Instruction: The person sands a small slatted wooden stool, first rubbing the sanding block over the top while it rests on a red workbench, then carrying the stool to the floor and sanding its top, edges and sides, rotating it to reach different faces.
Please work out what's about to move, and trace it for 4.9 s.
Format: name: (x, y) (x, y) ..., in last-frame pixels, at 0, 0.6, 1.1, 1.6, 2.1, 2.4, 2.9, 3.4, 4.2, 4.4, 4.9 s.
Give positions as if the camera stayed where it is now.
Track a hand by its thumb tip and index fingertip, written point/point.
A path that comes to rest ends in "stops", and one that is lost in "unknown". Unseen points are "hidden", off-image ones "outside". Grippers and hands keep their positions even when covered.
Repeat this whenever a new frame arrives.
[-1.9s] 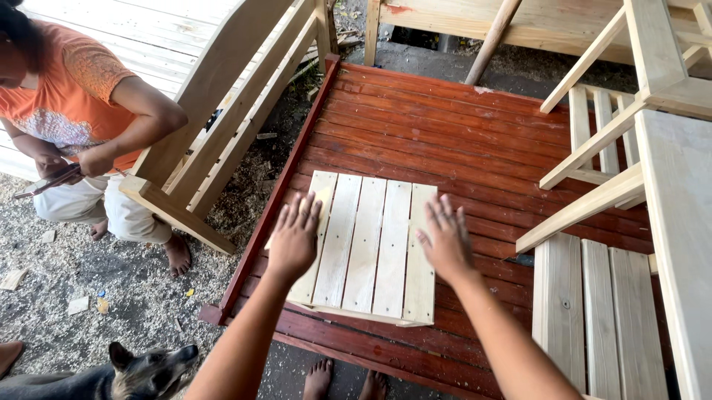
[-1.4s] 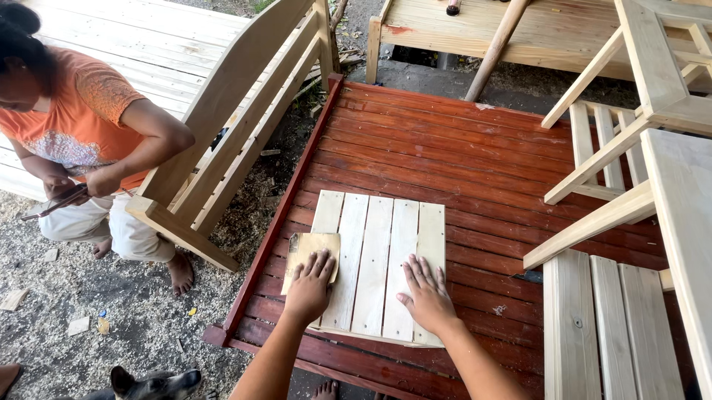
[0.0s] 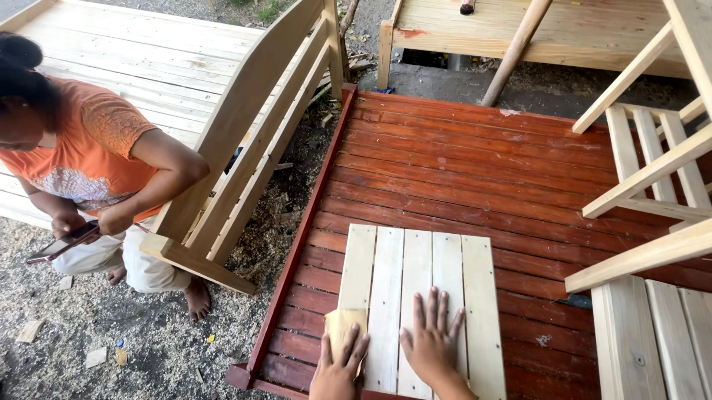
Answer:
tan sandpaper sanding pad: (346, 336) (355, 254) (360, 230) (356, 247) (357, 239) (355, 250) (354, 249) (353, 249) (340, 271) (344, 267) (347, 271)
left hand: (363, 376)/(368, 333) (375, 314)/(375, 287) (380, 242)/(383, 221) (380, 257)/(381, 230) (379, 246)/(380, 224) (376, 256)/(383, 232) (377, 256)/(381, 230) (370, 258)/(379, 232) (356, 291)/(363, 264) (361, 286)/(366, 260) (371, 288)/(372, 259)
right hand: (399, 323)/(418, 286) (389, 303)/(401, 270) stops

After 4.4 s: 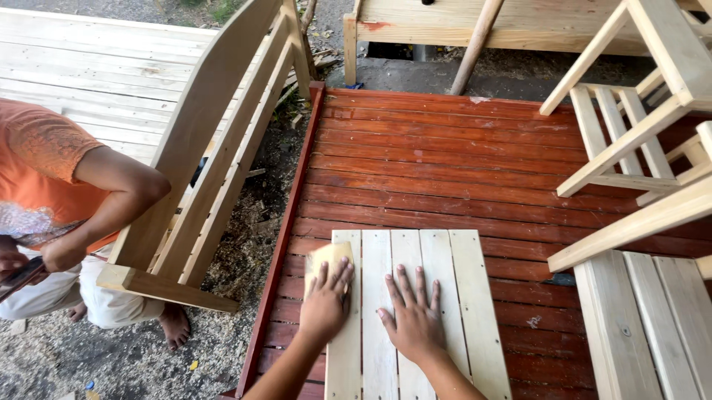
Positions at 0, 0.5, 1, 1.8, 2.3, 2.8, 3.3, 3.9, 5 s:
tan sandpaper sanding pad: (329, 273) (333, 278) (338, 279) (339, 239) (344, 243) (341, 243) (339, 249) (337, 263) (340, 257)
left hand: (349, 291)/(352, 263) (360, 292)/(358, 262) (367, 292)/(365, 259) (366, 243)/(364, 220) (371, 251)/(367, 225) (365, 258)/(365, 229) (361, 263)/(361, 234) (362, 278)/(361, 247) (367, 277)/(364, 249)

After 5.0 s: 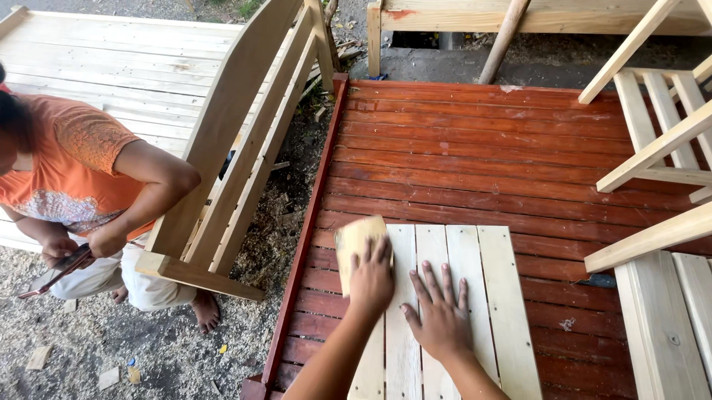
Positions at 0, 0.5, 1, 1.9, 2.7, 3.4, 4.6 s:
tan sandpaper sanding pad: (363, 251) (360, 258) (360, 269) (359, 268) (361, 241) (355, 248) (353, 298)
left hand: (390, 271)/(387, 244) (390, 272)/(386, 246) (388, 288)/(387, 257) (384, 288)/(386, 257) (386, 263)/(386, 232) (390, 256)/(385, 227) (373, 308)/(374, 279)

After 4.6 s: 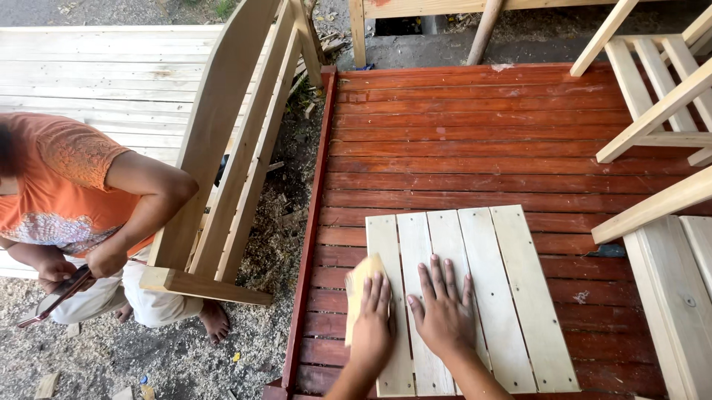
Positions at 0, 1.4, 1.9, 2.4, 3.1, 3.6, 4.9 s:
tan sandpaper sanding pad: (366, 293) (367, 248) (369, 263) (375, 275) (371, 292) (374, 288) (358, 219)
left hand: (388, 301)/(385, 271) (381, 241)/(376, 221) (380, 262)/(376, 234) (392, 291)/(388, 261) (398, 304)/(374, 272) (395, 317)/(390, 290) (386, 227)/(379, 207)

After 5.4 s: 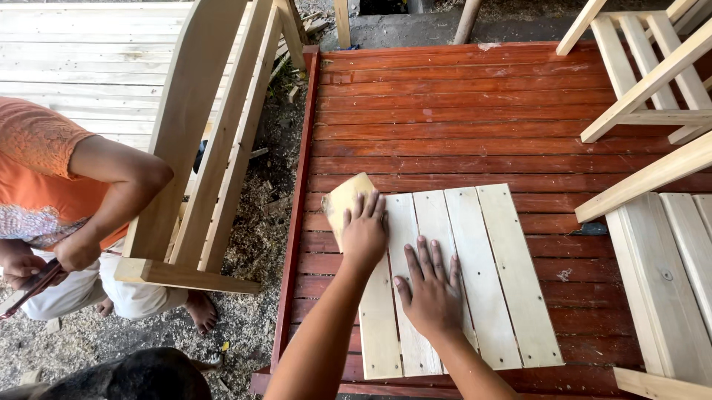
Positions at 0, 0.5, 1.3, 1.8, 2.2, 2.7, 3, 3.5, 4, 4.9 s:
tan sandpaper sanding pad: (350, 207) (359, 206) (356, 223) (358, 214) (357, 212) (355, 231) (361, 278) (360, 296) (360, 304) (360, 304)
left hand: (384, 225)/(380, 203) (400, 224)/(376, 192) (389, 250)/(387, 223) (386, 238)/(387, 213) (384, 232)/(385, 208) (382, 245)/(381, 224) (387, 304)/(389, 275) (396, 309)/(393, 274) (394, 316)/(392, 285) (396, 321)/(392, 288)
right hand: (398, 279)/(410, 246) (396, 280)/(409, 246) (397, 281)/(410, 247) (400, 279)/(410, 248) (406, 275)/(411, 246) (411, 277)/(413, 246) (416, 312)/(416, 277) (413, 307)/(414, 273) stops

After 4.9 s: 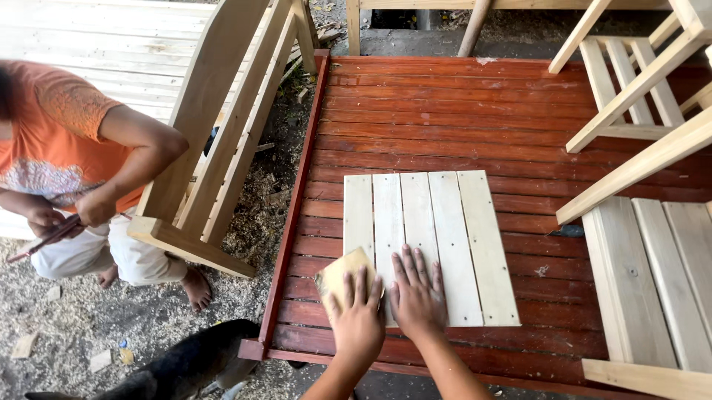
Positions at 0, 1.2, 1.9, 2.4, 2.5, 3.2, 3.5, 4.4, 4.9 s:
tan sandpaper sanding pad: (348, 282) (345, 265) (345, 296) (346, 301) (347, 306) (332, 280) (346, 300) (340, 271) (343, 260)
left hand: (381, 300)/(379, 269) (378, 285)/(374, 263) (381, 307)/(375, 281) (379, 313)/(375, 287) (379, 320)/(375, 294) (363, 296)/(356, 274) (370, 329)/(370, 297) (360, 297)/(356, 270) (358, 292)/(354, 265)
right hand: (393, 283)/(396, 252) (392, 275)/(394, 246) (394, 273)/(394, 245) (395, 273)/(394, 245) (395, 272)/(394, 245) (397, 308)/(398, 271) (399, 314)/(397, 269) (398, 322)/(398, 269) (399, 323)/(399, 269)

